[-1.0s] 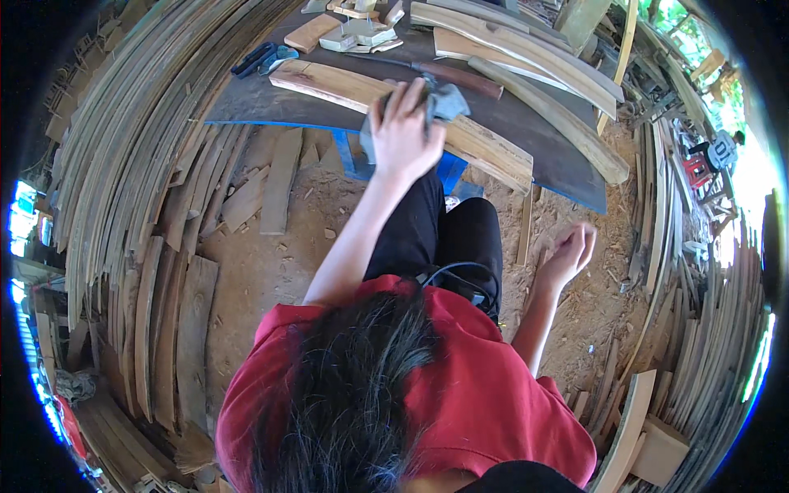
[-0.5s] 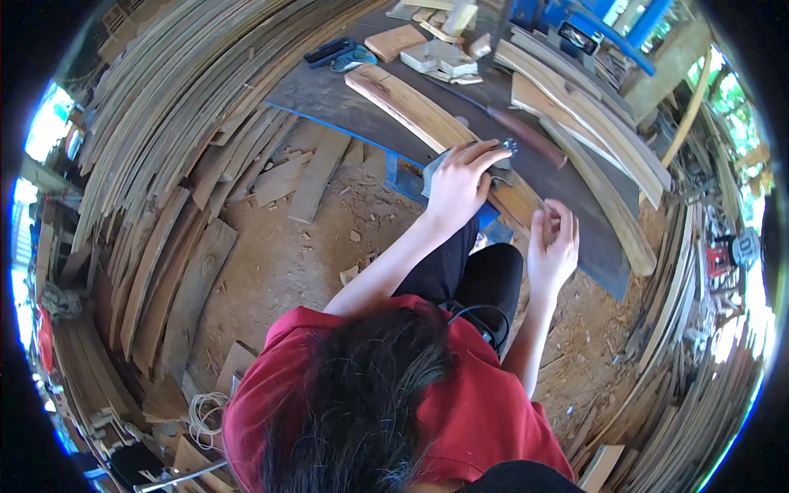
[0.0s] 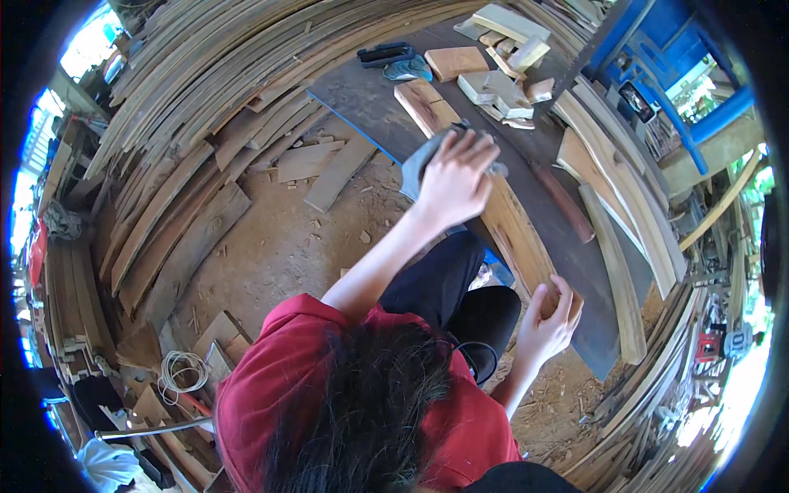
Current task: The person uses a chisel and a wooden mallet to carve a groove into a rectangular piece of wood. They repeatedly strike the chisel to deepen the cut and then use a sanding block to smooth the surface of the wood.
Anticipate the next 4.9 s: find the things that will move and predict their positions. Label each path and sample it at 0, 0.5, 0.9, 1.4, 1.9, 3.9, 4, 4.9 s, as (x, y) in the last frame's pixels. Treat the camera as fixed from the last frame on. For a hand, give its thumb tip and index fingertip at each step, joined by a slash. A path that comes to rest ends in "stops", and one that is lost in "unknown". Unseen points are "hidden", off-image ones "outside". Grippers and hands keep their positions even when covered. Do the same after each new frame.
grey cloth rag: (441, 158) (425, 128) (467, 174) (447, 146) (412, 116) (440, 156) (443, 154) (447, 165)
left hand: (478, 170)/(495, 149) (452, 121)/(449, 115) (470, 179)/(493, 162) (447, 155)/(472, 145) (445, 117)/(436, 93) (484, 166)/(483, 136) (484, 164)/(482, 135) (476, 162)/(479, 134)

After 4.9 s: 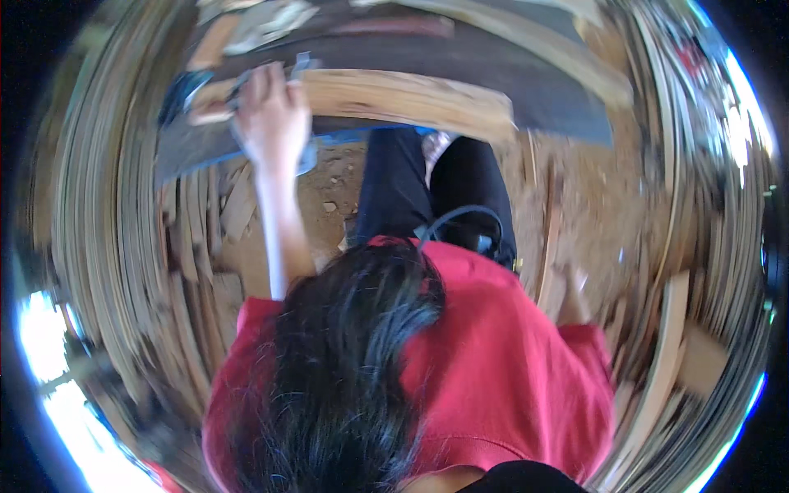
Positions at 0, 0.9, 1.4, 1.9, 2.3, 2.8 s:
grey cloth rag: (277, 111) (271, 119) (354, 88) (226, 114) (229, 112) (245, 109)
long light-brown wooden plank: (357, 95) (357, 95) (354, 104) (347, 99) (344, 101) (340, 104)
left hand: (293, 83)/(275, 65) (281, 80)/(262, 63) (374, 98)/(385, 76) (223, 100)/(223, 95) (229, 103)/(229, 93) (244, 111)/(243, 96)
right hand: (556, 267)/(567, 265) (540, 219)/(540, 221) (526, 120)/(522, 115) (469, 97)/(476, 104) stops

